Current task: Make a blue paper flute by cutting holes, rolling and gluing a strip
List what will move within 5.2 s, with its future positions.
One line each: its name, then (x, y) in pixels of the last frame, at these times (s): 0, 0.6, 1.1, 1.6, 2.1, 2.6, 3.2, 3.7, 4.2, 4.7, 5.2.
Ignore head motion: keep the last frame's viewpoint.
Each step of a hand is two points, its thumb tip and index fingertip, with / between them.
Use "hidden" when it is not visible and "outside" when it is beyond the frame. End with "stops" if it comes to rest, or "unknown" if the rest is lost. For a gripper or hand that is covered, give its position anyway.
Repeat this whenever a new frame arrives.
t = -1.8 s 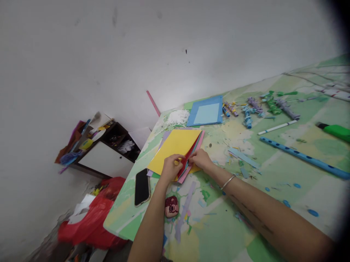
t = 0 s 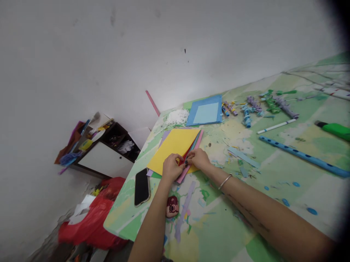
large light blue paper sheet: hidden hidden hidden (190, 149) (190, 149) (190, 149) (190, 149) (190, 149) (189, 149) (191, 146) (200, 150)
left hand: (185, 165)/(182, 161) (184, 164)/(182, 161) (180, 163)/(183, 160) (178, 160)/(183, 159) (181, 161)/(183, 158) (182, 164)/(183, 159) (181, 163)/(183, 159) (179, 163)/(182, 159) (177, 161)/(182, 158) (179, 161)/(184, 157) (184, 161)/(189, 155)
right hand: (189, 162)/(186, 159) (190, 162)/(187, 159) (189, 156)/(188, 158) (189, 156)/(187, 160) (186, 154)/(185, 160) (187, 158)/(185, 160) (187, 159)/(184, 159) (187, 160)/(184, 159) (186, 156)/(185, 161) (187, 154)/(186, 160) (195, 157)/(195, 162)

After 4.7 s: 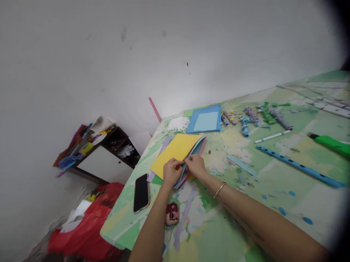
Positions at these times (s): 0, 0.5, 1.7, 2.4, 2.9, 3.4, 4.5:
stack of colored paper with yellow top sheet: (176, 154) (181, 155) (173, 164) stops
large light blue paper sheet: (191, 153) (200, 158) (258, 175) (297, 179) (331, 196) outside outside
left hand: (180, 167)/(185, 163) (185, 167)/(189, 162) (154, 161)/(151, 165) outside/(348, 216) (335, 217)/(333, 216) outside/(342, 230) outside/(337, 227)
right hand: (187, 161)/(187, 167) (196, 164)/(195, 169) (278, 165)/(290, 172) (315, 170)/(338, 191) (318, 184)/(333, 209) (336, 203)/(349, 224) (341, 211)/(349, 223)

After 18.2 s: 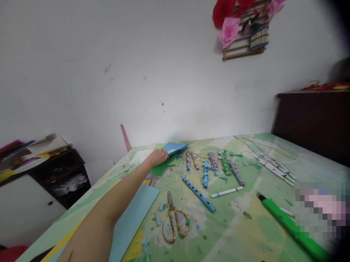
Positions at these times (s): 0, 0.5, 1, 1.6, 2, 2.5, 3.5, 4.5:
large blue paper sheet: hidden hidden (179, 144) hidden hidden hidden outside outside
blue paper pile with small pale blue sheet on top: (174, 148) (170, 148) (165, 161) stops
left hand: (168, 156)/(164, 157) (159, 148)/(160, 151) (143, 162)/(147, 161) unknown

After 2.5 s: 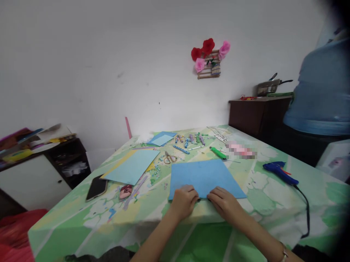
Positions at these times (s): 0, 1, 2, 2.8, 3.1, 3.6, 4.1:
left hand: (197, 197)/(197, 200) (198, 196)/(199, 199) (197, 195)/(200, 197) (196, 196)/(194, 197) (196, 196)/(195, 197) (190, 195)/(189, 198) (181, 196)/(186, 199)
right hand: (211, 198)/(207, 200) (212, 195)/(208, 197) (211, 195)/(208, 196) (209, 193)/(210, 196) (215, 194)/(213, 196) (217, 193)/(216, 196) (222, 193)/(220, 196)

